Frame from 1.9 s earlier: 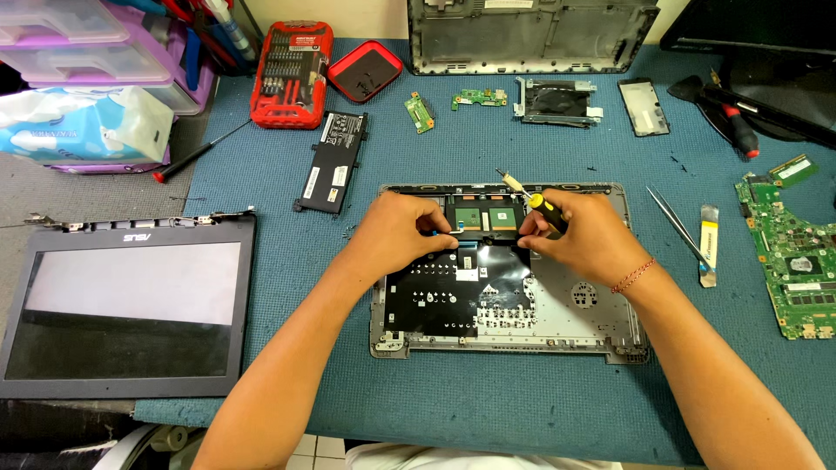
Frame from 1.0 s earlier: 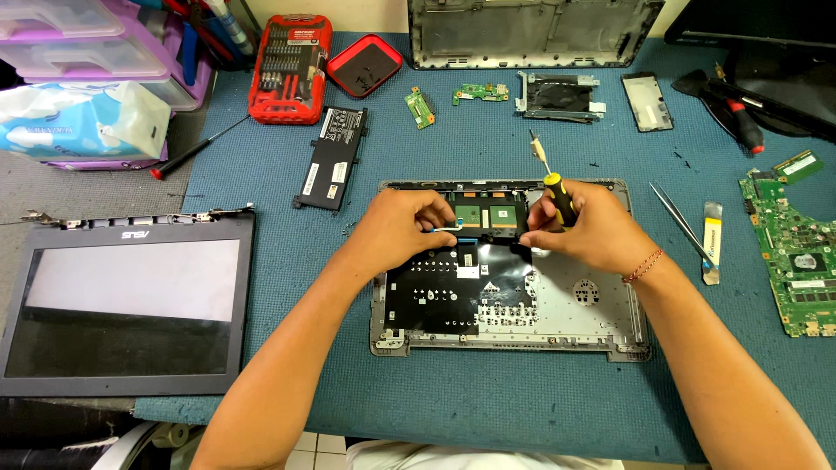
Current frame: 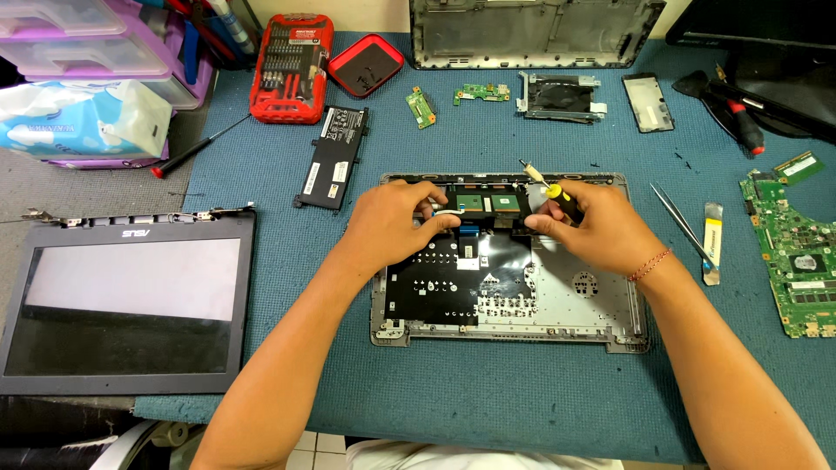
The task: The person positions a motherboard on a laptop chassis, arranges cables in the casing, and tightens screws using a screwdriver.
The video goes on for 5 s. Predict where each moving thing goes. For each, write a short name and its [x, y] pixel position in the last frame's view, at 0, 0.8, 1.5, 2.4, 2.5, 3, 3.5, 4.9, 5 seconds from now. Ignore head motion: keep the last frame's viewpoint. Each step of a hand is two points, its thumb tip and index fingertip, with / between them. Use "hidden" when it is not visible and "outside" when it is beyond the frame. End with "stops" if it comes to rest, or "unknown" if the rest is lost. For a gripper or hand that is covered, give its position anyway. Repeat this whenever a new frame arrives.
yellow and black handled pry tool: [555, 193] [518, 264] [501, 286] [506, 250] [507, 250] [512, 256] [515, 245] [522, 246] [522, 245]
left hand: [455, 219]/[442, 204] [456, 221]/[449, 211] [454, 232]/[454, 215] [462, 259]/[448, 215] [464, 250]/[449, 211] [451, 240]/[448, 207] [448, 232]/[441, 203] stops
right hand: [530, 223]/[557, 224] [506, 251]/[517, 260] [510, 255]/[516, 267] [509, 239]/[514, 245] [509, 233]/[516, 243] [509, 237]/[518, 250] [513, 230]/[521, 243] stops

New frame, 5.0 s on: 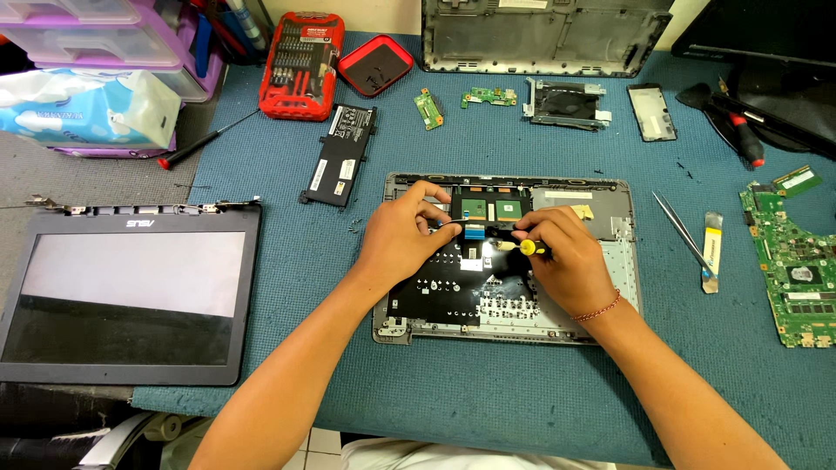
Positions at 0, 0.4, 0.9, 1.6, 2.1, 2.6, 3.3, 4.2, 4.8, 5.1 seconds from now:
yellow and black handled pry tool: [526, 247] [537, 236] [534, 257] [510, 261] [504, 264] [512, 266] [707, 175] [697, 195] stops
left hand: [453, 232]/[445, 205] [455, 232]/[445, 193] [460, 223]/[441, 176] [461, 219]/[439, 177] [458, 230]/[451, 187] [458, 227]/[462, 232] [450, 232]/[467, 230] [460, 223]/[457, 217] [462, 228]/[463, 215] [464, 228]/[466, 218]
right hand: [521, 230]/[532, 247] [525, 234]/[545, 236] [522, 257]/[542, 249] [523, 258]/[518, 236] [523, 253]/[513, 249] [530, 254]/[518, 251] [701, 188]/[712, 169] [481, 256]/[487, 236] [492, 270]/[485, 257] [535, 252]/[524, 238]

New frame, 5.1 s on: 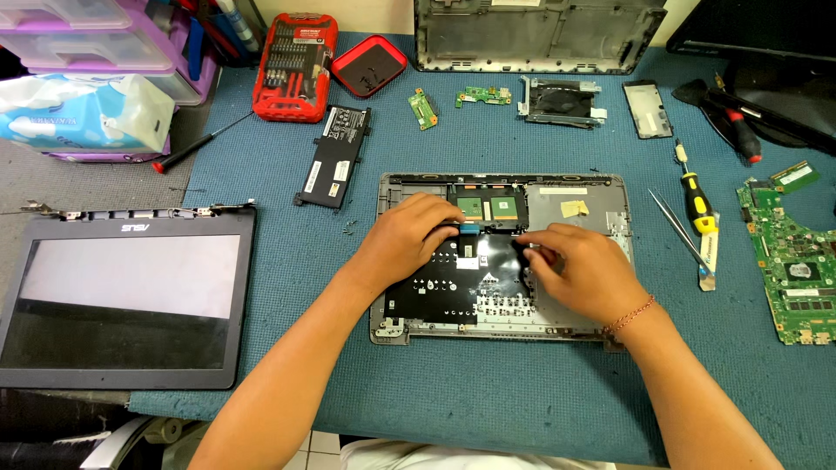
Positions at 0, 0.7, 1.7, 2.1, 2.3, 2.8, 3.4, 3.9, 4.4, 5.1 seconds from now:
right hand: [531, 252]/[520, 237] [512, 250]/[510, 235] [519, 236]/[514, 235] [516, 228]/[516, 227] [513, 233]/[511, 231] [512, 242]/[510, 239] [506, 246]/[507, 245] [502, 251]/[506, 252] [501, 269]/[496, 253] [504, 276]/[498, 257]

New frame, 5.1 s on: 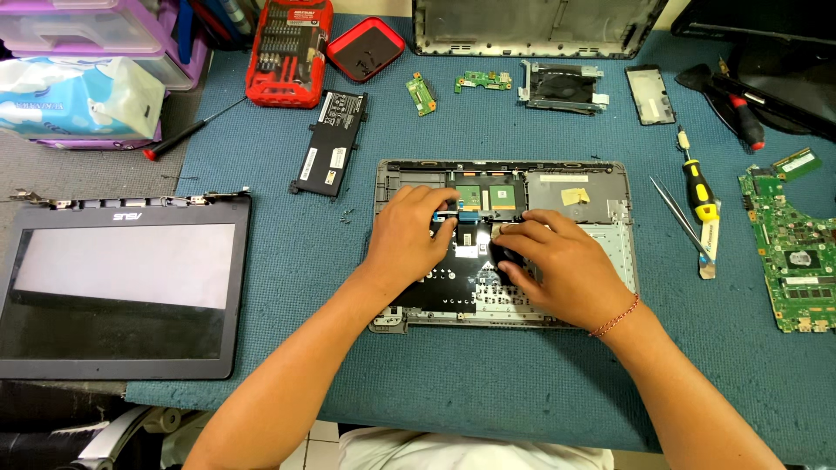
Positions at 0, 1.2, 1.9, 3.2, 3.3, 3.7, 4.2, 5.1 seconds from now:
right hand: [504, 264]/[498, 245] [538, 221]/[530, 201] [529, 220]/[524, 220] [529, 218]/[523, 217] [530, 217]/[525, 217] [529, 220]/[525, 220] stops

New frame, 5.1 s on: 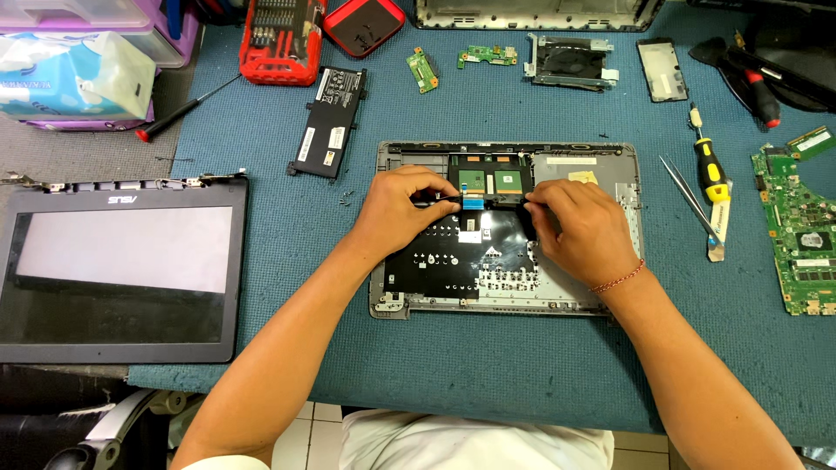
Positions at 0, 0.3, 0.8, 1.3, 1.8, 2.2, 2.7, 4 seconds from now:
right hand: [535, 202]/[536, 203] [535, 201]/[536, 202] [535, 201]/[533, 201] [534, 199]/[532, 196] [534, 201]/[531, 202] [532, 201]/[533, 203] [532, 200]/[526, 200] [527, 224]/[527, 212]

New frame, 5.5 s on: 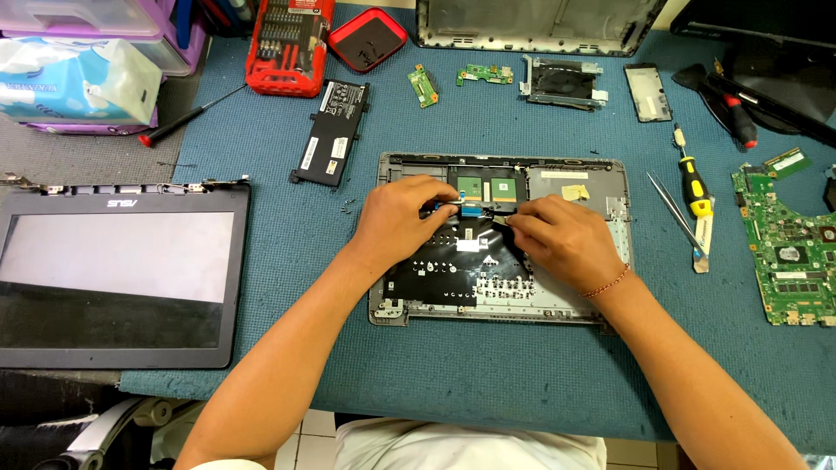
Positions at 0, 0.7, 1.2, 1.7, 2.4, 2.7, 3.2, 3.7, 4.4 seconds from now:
left hand: [451, 207]/[455, 198] [450, 210]/[456, 200] [452, 207]/[457, 199] [446, 213]/[454, 210] [452, 238]/[450, 202] [460, 245]/[450, 218] [460, 250]/[444, 219] [456, 250]/[448, 216] [465, 250]/[452, 218]

